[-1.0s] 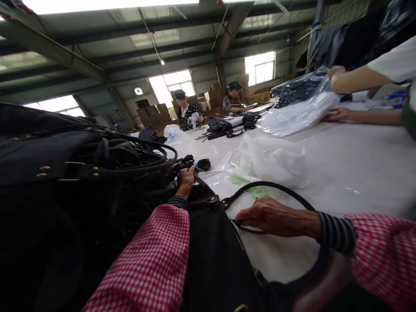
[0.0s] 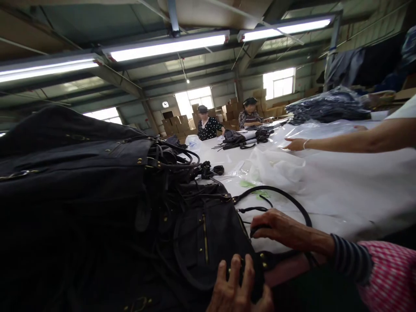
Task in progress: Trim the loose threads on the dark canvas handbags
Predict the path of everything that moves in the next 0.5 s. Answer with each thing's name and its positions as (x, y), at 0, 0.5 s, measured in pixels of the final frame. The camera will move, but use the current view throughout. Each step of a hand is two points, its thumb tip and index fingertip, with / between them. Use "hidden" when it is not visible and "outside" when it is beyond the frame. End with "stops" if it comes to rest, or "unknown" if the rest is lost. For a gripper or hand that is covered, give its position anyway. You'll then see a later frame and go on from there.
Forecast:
right hand: (252, 237)/(254, 241) (243, 205)/(244, 208)

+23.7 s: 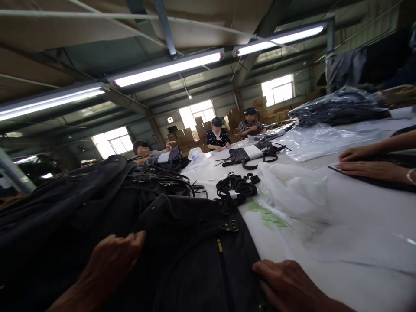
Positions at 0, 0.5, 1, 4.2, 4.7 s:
dark canvas handbag with gold buckles: (202, 256) (201, 242) (205, 257) (204, 247) (215, 264)
left hand: (133, 245)/(145, 241) (228, 189)/(226, 188) (229, 207)/(227, 203) (162, 189)/(167, 192) (205, 221)/(208, 222)

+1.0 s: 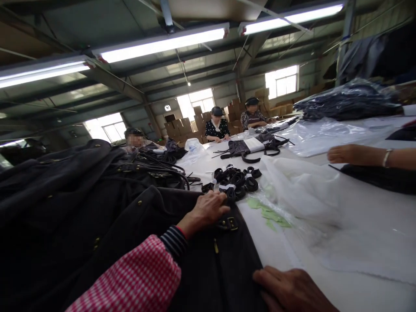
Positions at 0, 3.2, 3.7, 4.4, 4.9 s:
dark canvas handbag with gold buckles: (198, 256) (197, 247) (209, 264) (213, 237) (215, 235)
left hand: (227, 204)/(225, 199) (150, 182)/(157, 185) (200, 218)/(203, 219) (218, 194)/(217, 192) (211, 177)/(212, 183)

